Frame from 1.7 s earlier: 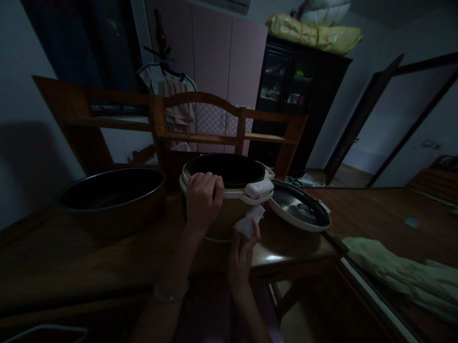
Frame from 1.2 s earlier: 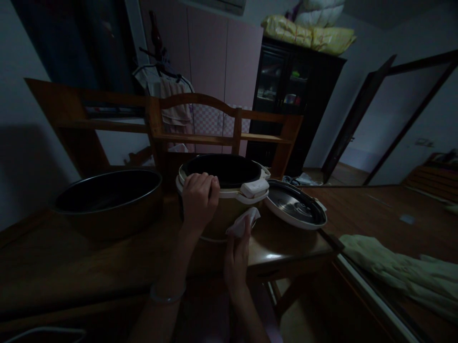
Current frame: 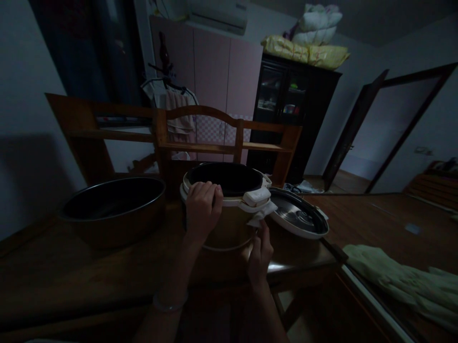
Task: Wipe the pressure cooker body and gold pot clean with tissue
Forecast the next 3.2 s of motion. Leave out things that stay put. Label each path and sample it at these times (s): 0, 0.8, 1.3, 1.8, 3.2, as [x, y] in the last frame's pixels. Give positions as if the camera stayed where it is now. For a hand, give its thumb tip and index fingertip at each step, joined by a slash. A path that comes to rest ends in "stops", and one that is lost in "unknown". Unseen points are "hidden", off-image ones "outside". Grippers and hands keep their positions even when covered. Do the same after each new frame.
right hand: [257, 233]/[261, 217] [261, 226]/[262, 217] [269, 226]/[266, 218] [256, 225]/[265, 215] [256, 219]/[266, 207]

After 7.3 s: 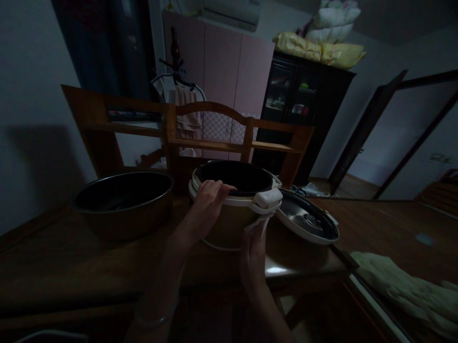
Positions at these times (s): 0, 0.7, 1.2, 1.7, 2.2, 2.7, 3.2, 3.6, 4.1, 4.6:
white tissue: [258, 226] [227, 221] [218, 247] [266, 224] [244, 224] [255, 225] [265, 233] [257, 238] [271, 231] [271, 222]
left hand: [226, 187]/[239, 191] [223, 190]/[241, 189] [229, 202]/[240, 189] [229, 205]/[237, 190] [228, 205]/[236, 191] [227, 200]/[235, 190] [226, 196]/[235, 190] stops
right hand: [248, 233]/[268, 215] [223, 244]/[224, 218] [223, 275]/[215, 248] [268, 244]/[266, 222] [244, 250]/[242, 225] [257, 242]/[257, 222] [268, 238]/[268, 219] [253, 250]/[263, 229] [273, 242]/[276, 224] [266, 229]/[261, 218]

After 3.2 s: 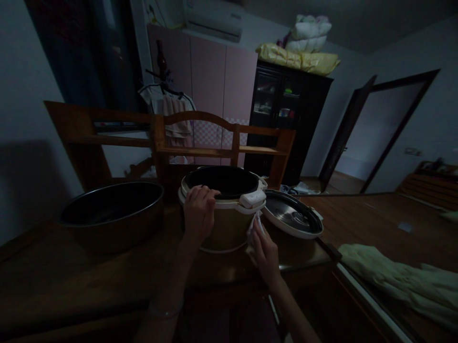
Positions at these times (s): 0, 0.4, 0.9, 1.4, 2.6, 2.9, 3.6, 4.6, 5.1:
white tissue: [253, 232] [245, 237] [259, 230] [259, 221] [247, 229] [239, 231] [223, 235] [215, 240] [240, 241]
right hand: [256, 236]/[255, 219] [243, 250]/[251, 229] [261, 240]/[263, 223] [255, 228]/[251, 219] [233, 242]/[253, 224] unknown

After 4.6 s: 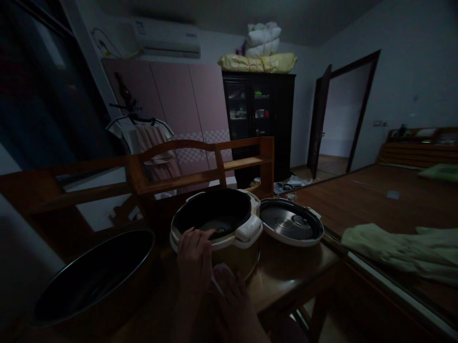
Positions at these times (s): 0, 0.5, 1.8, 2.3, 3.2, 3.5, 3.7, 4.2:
white tissue: [221, 278] [247, 270] [251, 265] [223, 271] [219, 290] [221, 290] [222, 290] [231, 288]
right hand: [220, 312]/[210, 281] [242, 303]/[243, 271] [243, 300]/[248, 265] [216, 310]/[211, 275] [221, 315]/[208, 297] [223, 317]/[212, 299] [223, 322]/[215, 299] [229, 321]/[226, 291]

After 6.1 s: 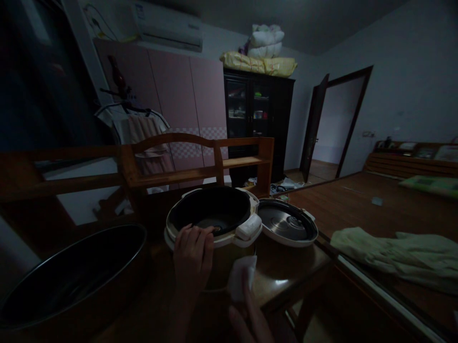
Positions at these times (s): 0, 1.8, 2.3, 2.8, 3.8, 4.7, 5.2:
white tissue: [242, 276] [260, 223] [260, 222] hidden hidden [259, 238] [256, 243]
right hand: [239, 306]/[247, 276] [258, 231]/[251, 221] [257, 232]/[253, 219] unknown

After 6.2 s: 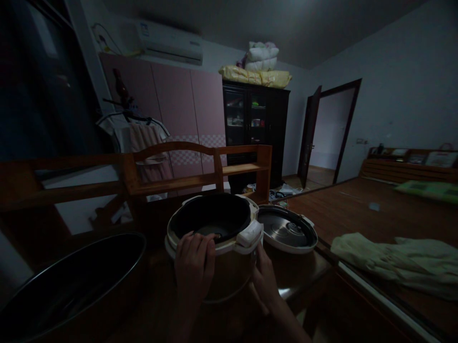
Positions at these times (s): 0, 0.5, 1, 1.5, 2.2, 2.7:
white tissue: [260, 234] [259, 226] [257, 253] [259, 224] [256, 255] [260, 224]
right hand: [248, 256]/[254, 231] [250, 252]/[252, 228] [255, 270]/[255, 243] [253, 246]/[253, 224] [247, 281]/[256, 253] [252, 254]/[255, 227]

